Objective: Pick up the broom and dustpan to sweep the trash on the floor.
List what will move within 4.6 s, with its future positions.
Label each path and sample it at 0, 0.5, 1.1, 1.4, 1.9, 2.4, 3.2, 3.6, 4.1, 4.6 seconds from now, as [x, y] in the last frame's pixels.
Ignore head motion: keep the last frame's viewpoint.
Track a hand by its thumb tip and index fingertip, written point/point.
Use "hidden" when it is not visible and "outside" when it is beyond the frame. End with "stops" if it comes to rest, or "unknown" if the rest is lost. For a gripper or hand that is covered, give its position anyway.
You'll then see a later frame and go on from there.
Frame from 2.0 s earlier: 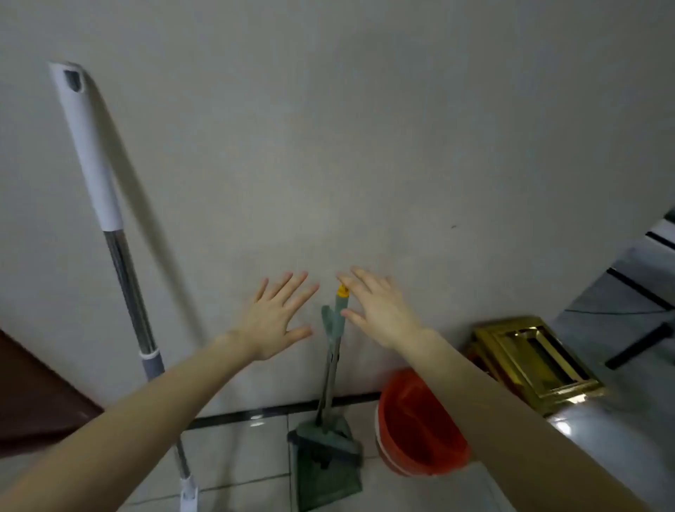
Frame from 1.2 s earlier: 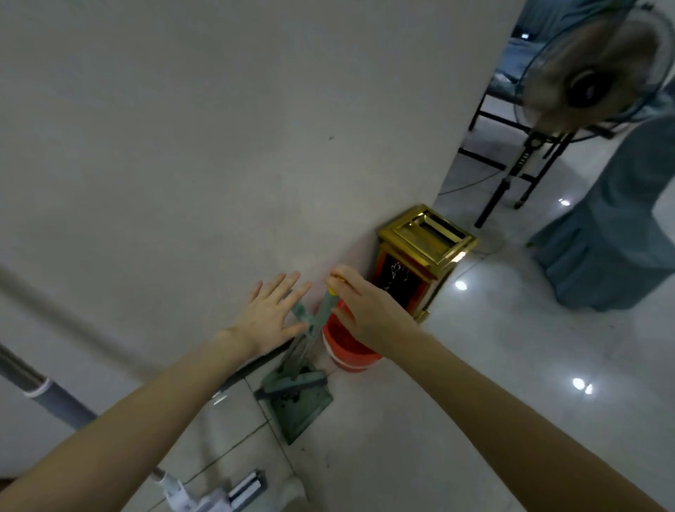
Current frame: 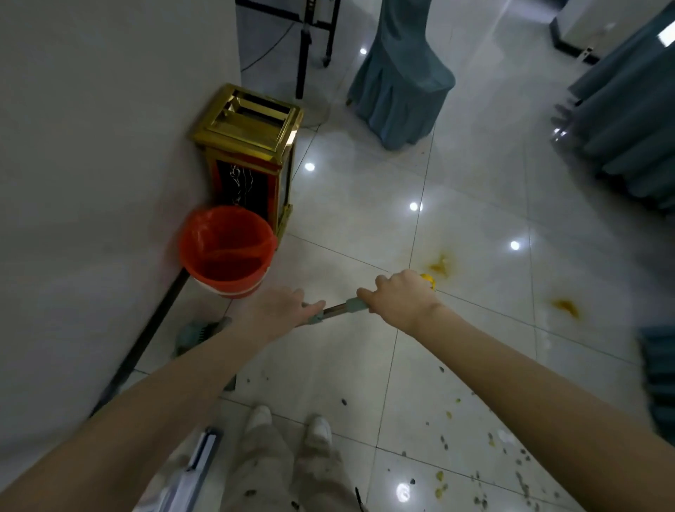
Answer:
green broom with metal handle: [329, 312] [351, 331] [434, 351] [452, 369] [419, 348] [343, 364] [364, 408] [397, 415] [362, 406] [489, 456]
green long-handled dustpan: [202, 340] [217, 335] [282, 350] [319, 335] [309, 343] [256, 396] [271, 481] [264, 490] [281, 460] [313, 462]
left hand: [289, 314]/[318, 297] [321, 320]/[351, 313] [400, 332]/[434, 334] [325, 281]/[381, 272] [309, 298]/[354, 297] [283, 399]/[274, 362] outside/[246, 466] [258, 511]/[251, 472] [284, 494]/[294, 451] [346, 450]/[349, 416]
right hand: [376, 296]/[367, 286] [398, 324]/[404, 312] [495, 361]/[500, 347] [586, 431]/[588, 419] [506, 401]/[510, 394] [422, 385]/[413, 375] [434, 427]/[421, 417] [475, 447]/[460, 433] [426, 426]/[414, 417] outside/[578, 501]

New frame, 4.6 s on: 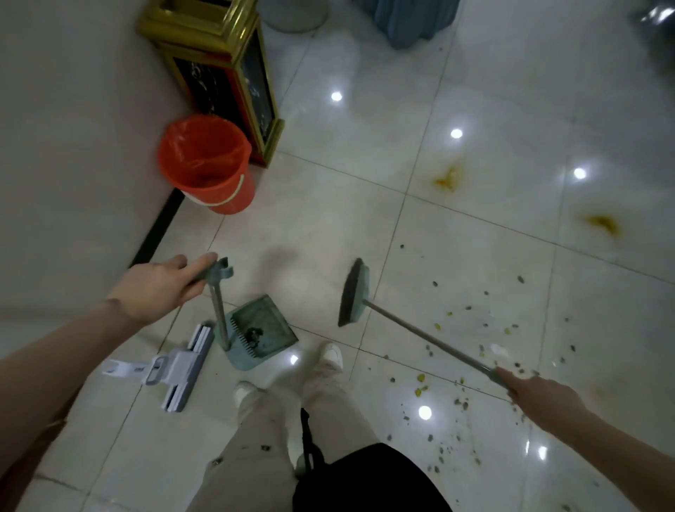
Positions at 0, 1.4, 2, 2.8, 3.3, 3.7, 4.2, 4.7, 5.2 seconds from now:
green broom with metal handle: [422, 335] [453, 260] [526, 419] [607, 261] [599, 330] [584, 411] [662, 331] outside [622, 416]
green long-handled dustpan: [251, 331] [372, 244] [454, 262] [567, 203] [607, 220] [618, 226] [648, 220] outside outside
food scraps and paper litter: [459, 369] [459, 369] [478, 398] [478, 374] [478, 374] [472, 393] [496, 385] [496, 385] [486, 382]
left hand: [207, 281]/[211, 253] [363, 192]/[375, 178] [455, 215]/[497, 210] [589, 174]/[618, 171] [641, 190]/[661, 193] [670, 207]/outside outside outside outside
right hand: [510, 387]/[493, 367] [489, 313]/[482, 310] outside/[549, 509] [611, 314]/[600, 312] [606, 396]/[599, 391] [593, 481]/[582, 479] [660, 381]/[651, 383] outside [613, 452]/[587, 456]

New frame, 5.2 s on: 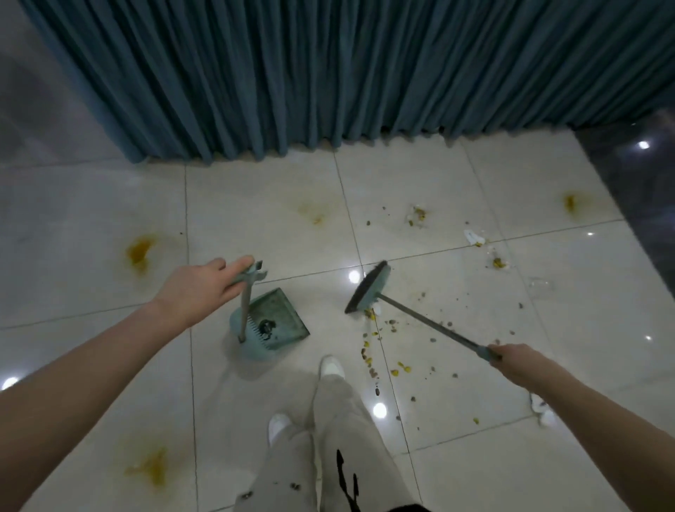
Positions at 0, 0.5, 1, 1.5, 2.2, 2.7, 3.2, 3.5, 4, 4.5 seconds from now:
green broom with metal handle: [424, 320] [457, 315] [418, 184] [440, 222] [457, 251] [441, 131] [446, 137] [479, 187] [487, 234] [468, 135]
green long-handled dustpan: [266, 323] [304, 312] [360, 221] [373, 194] [354, 197] [391, 141] [419, 106] [431, 109] [427, 105] [418, 81]
food scraps and paper litter: [380, 338] [404, 333] [404, 333] [404, 333] [404, 333] [404, 333] [404, 333] [404, 333] [441, 224] [411, 333]
left hand: [243, 284]/[247, 257] [285, 252]/[293, 227] [349, 178]/[354, 161] [369, 166]/[378, 149] [370, 144]/[380, 128] [389, 101]/[401, 90] [407, 76]/[413, 67] [427, 79]/[439, 69] [437, 75]/[452, 70] [427, 53]/[443, 48]
right hand: [482, 349]/[487, 356] [519, 360]/[519, 361] [452, 210]/[451, 217] [479, 258]/[472, 260] [495, 292]/[493, 297] [469, 161]/[467, 166] [475, 166]/[468, 169] [506, 221]/[503, 227] [509, 263]/[502, 274] [491, 161]/[486, 167]

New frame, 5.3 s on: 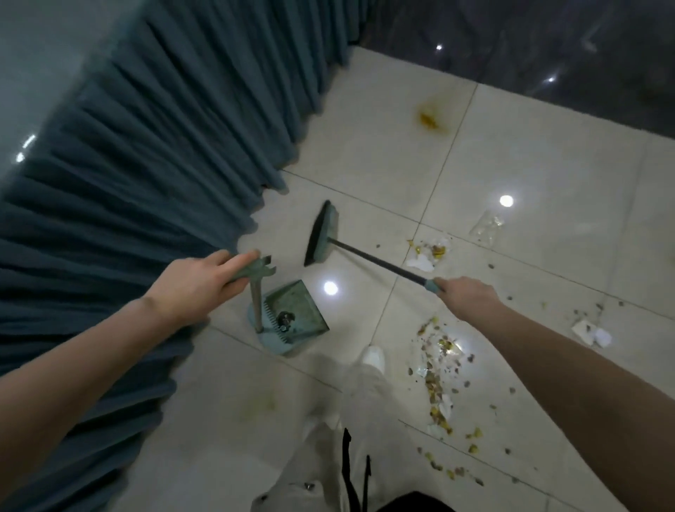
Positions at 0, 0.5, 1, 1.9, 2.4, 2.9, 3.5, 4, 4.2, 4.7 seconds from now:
green broom with metal handle: [376, 261] [520, 326] [507, 283] [611, 246] [661, 335] outside outside outside [657, 218] outside
green long-handled dustpan: [285, 317] [360, 245] [361, 191] [546, 133] [612, 132] [643, 47] outside outside outside outside
food scraps and paper litter: [436, 380] [436, 380] [436, 380] [436, 380] [464, 358] [473, 331] [473, 331] [473, 331] [481, 330] [473, 345]
left hand: [249, 283]/[253, 253] [337, 210]/[355, 182] [364, 150]/[382, 120] [568, 79]/[582, 67] [641, 89]/outside outside outside outside outside outside
right hand: [440, 286]/[435, 285] [590, 394]/[591, 404] [581, 356]/[567, 356] [669, 312]/[654, 315] outside outside outside outside [654, 245]/[637, 255] outside

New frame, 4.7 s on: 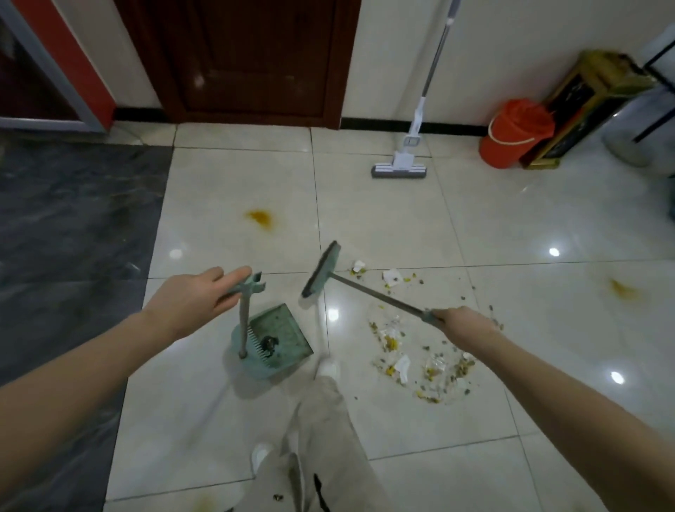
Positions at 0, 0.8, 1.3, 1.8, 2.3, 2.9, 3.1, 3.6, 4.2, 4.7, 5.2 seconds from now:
green broom with metal handle: [374, 293] [410, 255] [441, 271] [376, 163] [428, 186] [491, 219] [478, 194] [441, 126] [526, 210] [555, 262] [540, 179]
green long-handled dustpan: [269, 341] [327, 228] [315, 177] [320, 151] [371, 139] [421, 108] [415, 93] [409, 85] [486, 98] [535, 121] [512, 100]
food scraps and paper litter: [420, 357] [420, 357] [423, 352] [419, 358] [419, 358] [419, 358] [419, 358] [419, 358] [419, 358] [456, 318] [456, 300]
left hand: [243, 295]/[246, 272] [313, 191]/[321, 175] [312, 148]/[325, 133] [311, 118]/[320, 106] [365, 106]/[375, 98] [422, 85]/[432, 83] [418, 63]/[418, 72] [407, 53]/[409, 59] [502, 71]/[497, 81] [541, 98]/[551, 103] [524, 75]/[530, 82]
right hand: [429, 314]/[431, 316] [462, 288]/[455, 290] [485, 299]/[478, 306] [416, 185]/[407, 188] [472, 210]/[466, 213] [533, 242]/[527, 249] [512, 216]/[509, 225] [469, 147]/[462, 152] [551, 243]/[541, 245] [577, 285]/[569, 296] [554, 202]/[547, 206]

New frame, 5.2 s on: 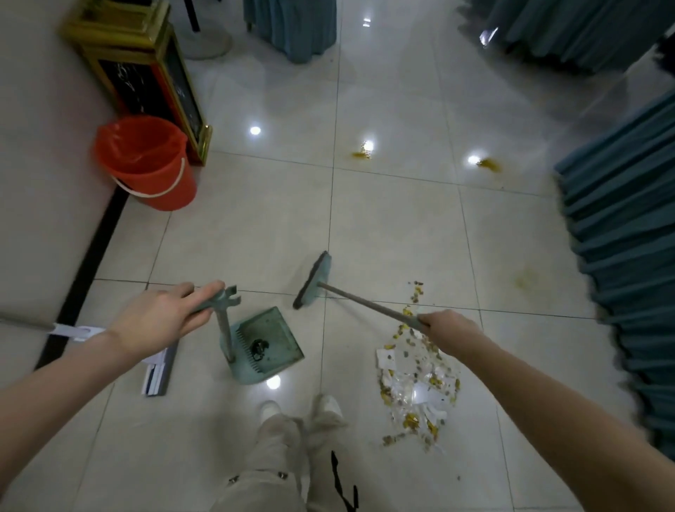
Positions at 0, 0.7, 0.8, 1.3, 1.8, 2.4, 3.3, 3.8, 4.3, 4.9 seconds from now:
green broom with metal handle: [364, 302] [325, 268] [362, 271] [522, 349] [484, 273] [437, 224] [546, 334] [528, 274] [454, 351] [539, 371]
green long-handled dustpan: [258, 344] [261, 315] [285, 303] [401, 251] [406, 200] [393, 182] [480, 236] [504, 205] [513, 200] [495, 263]
food scraps and paper litter: [418, 385] [418, 385] [418, 385] [435, 374] [416, 380] [416, 380] [416, 380] [416, 380] [432, 370] [482, 355]
left hand: [214, 312]/[218, 285] [227, 285]/[222, 270] [258, 267]/[251, 255] [391, 215]/[386, 203] [405, 160]/[402, 164] [396, 147]/[397, 148] [490, 206]/[508, 206] [510, 184]/[530, 184] [537, 188]/[538, 199] [514, 226]/[524, 235]
right hand: [426, 325]/[422, 329] [383, 283]/[374, 283] [421, 297]/[412, 296] [582, 398]/[580, 411] [526, 317]/[521, 322] [471, 265]/[463, 266] [571, 384]/[560, 396] [515, 303]/[507, 306] [426, 383]/[414, 391] [515, 398]/[502, 397]

